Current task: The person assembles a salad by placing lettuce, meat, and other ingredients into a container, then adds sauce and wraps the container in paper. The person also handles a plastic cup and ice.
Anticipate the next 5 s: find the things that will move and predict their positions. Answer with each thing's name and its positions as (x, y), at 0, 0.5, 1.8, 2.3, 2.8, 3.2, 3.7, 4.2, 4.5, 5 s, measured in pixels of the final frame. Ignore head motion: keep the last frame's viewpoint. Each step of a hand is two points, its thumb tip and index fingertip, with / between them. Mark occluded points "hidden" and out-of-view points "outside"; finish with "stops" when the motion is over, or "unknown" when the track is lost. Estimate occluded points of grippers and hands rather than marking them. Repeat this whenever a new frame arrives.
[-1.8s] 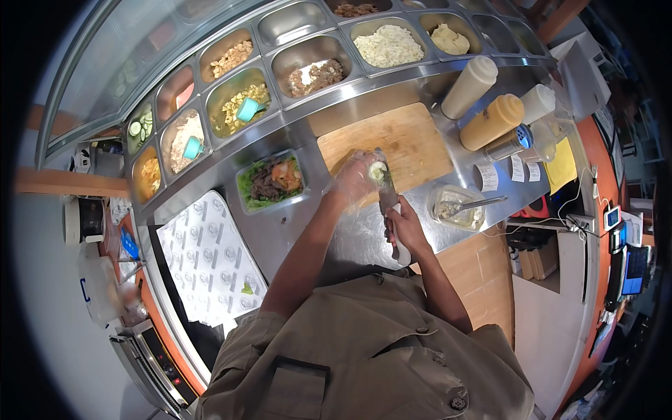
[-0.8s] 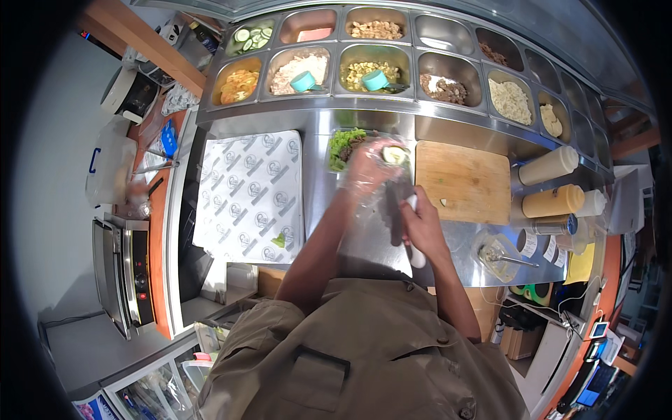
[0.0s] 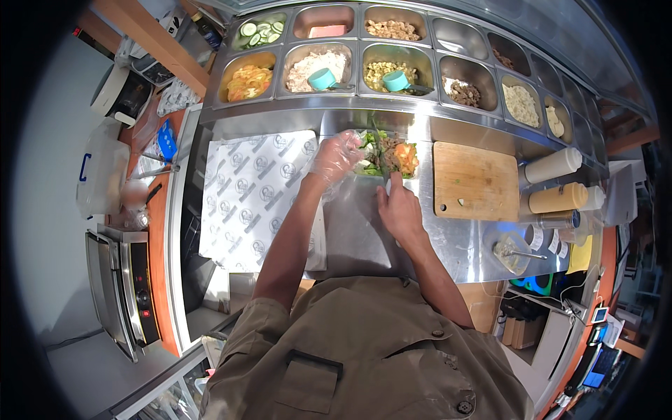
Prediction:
white-handled kitchen knife: (385, 173) (394, 186) (485, 202) stops
chopped cucumber pieces: (363, 149) (360, 142) (363, 165) stops
clear salad container: (386, 155) (386, 155) (386, 155) (386, 155) (386, 155) (386, 155) (389, 159) (386, 177) stops
large white sauce squeeze bottle: (552, 166) (552, 166) (549, 164) (584, 162) (531, 181) (563, 164) (495, 161) (496, 167) (508, 173) (475, 136)
left hand: (362, 155)/(360, 147) (367, 146)/(366, 143) (442, 203)/(446, 199) (369, 146)/(366, 145) (337, 140)/(339, 131) (364, 159)/(360, 137) (378, 188)/(372, 134) (386, 216)/(369, 154) (395, 211)/(381, 155) (383, 193)/(347, 140)
right hand: (381, 188)/(392, 179) (391, 202)/(403, 193) (556, 161)/(567, 138) (599, 170)/(598, 143) (509, 217)/(508, 183) (564, 162)/(602, 160) (475, 164)/(522, 148) (487, 165)/(517, 158) (477, 170)/(503, 162) (451, 154)/(463, 135)

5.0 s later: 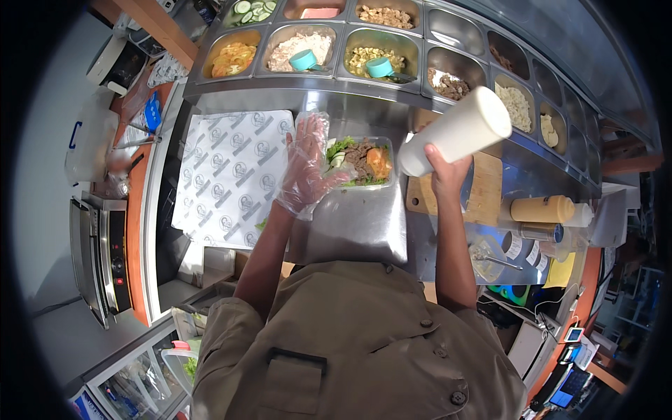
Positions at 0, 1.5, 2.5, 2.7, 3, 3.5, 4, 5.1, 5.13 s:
large white sauce squeeze bottle: (456, 131) (393, 96) (364, 112) (352, 95) (423, 100) (474, 149) (363, 110) (494, 176) (476, 175)
left hand: (351, 179)/(320, 122) (316, 178)/(304, 149) (302, 175)/(295, 152) (304, 172)/(302, 152) (298, 168)/(302, 154) (297, 159)/(302, 145) (295, 166)/(299, 153) (289, 168)/(297, 156) (288, 166)/(296, 154)
right hand: (427, 147)/(443, 128) (374, 101)/(395, 88) (346, 120)/(363, 104) (337, 103)/(355, 89) (405, 105)/(422, 90) (439, 152)/(455, 139) (343, 120)/(357, 106) (460, 157)/(478, 147) (459, 163)/(476, 155)

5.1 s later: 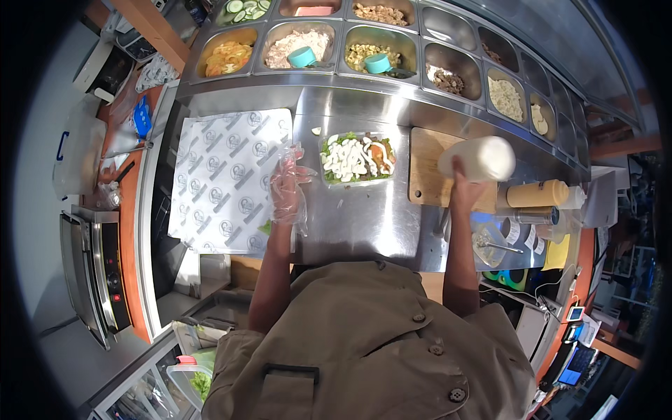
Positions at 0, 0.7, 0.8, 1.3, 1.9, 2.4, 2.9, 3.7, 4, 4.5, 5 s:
large white sauce squeeze bottle: (478, 160) (420, 94) (429, 111) (464, 116) (526, 153) (533, 158) stops
metal seasoning shaker: (537, 215) (537, 215) (537, 215) (537, 215) (537, 215) (537, 215) (562, 225) (406, 102) (415, 103) (439, 114) (554, 217)
left hand: (289, 161)/(295, 149) (291, 163)/(294, 150) (300, 165)/(301, 153) (316, 169)/(312, 157) (314, 155)/(312, 142) (292, 168)/(280, 159) (287, 181)/(272, 169) (263, 187)/(255, 174) (267, 185)/(261, 171) (269, 191)/(264, 177) (271, 208)/(265, 195)
right hand: (460, 149)/(475, 141) (396, 108)/(405, 96) (402, 114)/(412, 102) (450, 117)/(456, 108) (533, 161)/(535, 148) (521, 180)/(519, 173) (548, 208)/(564, 212) (398, 118)/(375, 98) (412, 117)/(388, 96) (424, 126)/(407, 102) (533, 209)/(552, 212)

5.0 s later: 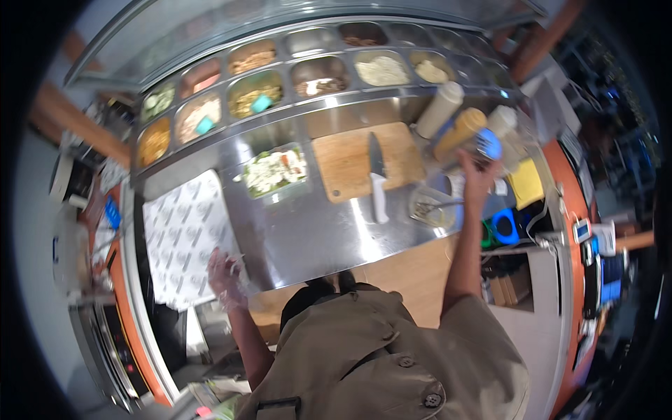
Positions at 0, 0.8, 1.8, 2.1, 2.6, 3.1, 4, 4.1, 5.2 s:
metal seasoning shaker: (484, 149) hidden hidden hidden hidden hidden (467, 154) stops
clear plastic lid: hidden hidden (103, 135) (94, 138) (76, 167) (120, 223) (236, 165) (280, 155) (269, 175)
left hand: (221, 255)/(217, 247) (155, 269)/(156, 262) (99, 172)/(102, 160) (123, 125)/(119, 117) (88, 149)/(92, 145) (120, 225)/(123, 220) (191, 210)/(199, 204) (240, 198)/(243, 192) (252, 190)/(252, 187)
right hand: (460, 154)/(486, 147) (240, 204)/(238, 203) (99, 122)/(99, 119) (93, 130)/(89, 128) (72, 169)/(62, 169) (144, 233)/(107, 222) (258, 197)/(228, 151) (299, 190)/(277, 141) (288, 201)/(260, 162)

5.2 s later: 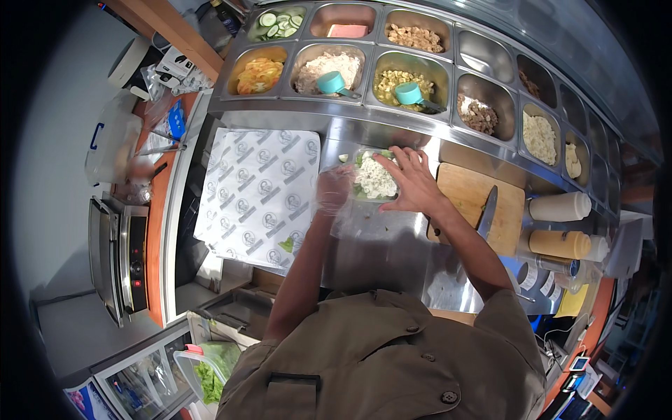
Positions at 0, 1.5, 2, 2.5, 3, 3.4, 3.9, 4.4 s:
black microwave door: hidden (166, 266) (202, 228) (202, 266) (206, 303) stops
paper-wrapped sandwich: hidden hidden hidden hidden (190, 238) (194, 233) (223, 275) (249, 272)
left hand: (352, 173)/(351, 168) (247, 263)/(246, 251) (208, 215)/(199, 206) (222, 240)/(218, 244) (235, 301)/(232, 300) (227, 277)/(214, 286) (234, 276)/(232, 283) (265, 271)/(255, 274)
right hand: (385, 210)/(378, 156) (228, 190)/(229, 191) (155, 148)/(154, 133) (209, 276)/(212, 278) (188, 234)/(198, 218) (195, 241)/(195, 229) (182, 243)/(182, 237) (184, 242)/(185, 236)

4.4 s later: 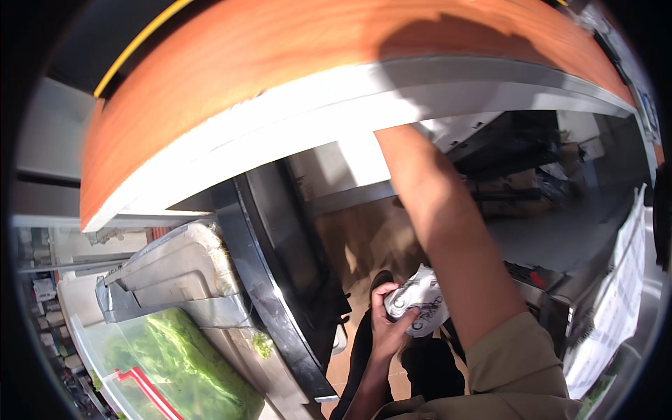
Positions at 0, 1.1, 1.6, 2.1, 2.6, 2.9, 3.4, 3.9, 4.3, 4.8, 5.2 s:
paper-wrapped sandwich: (418, 301) hidden outside outside stops

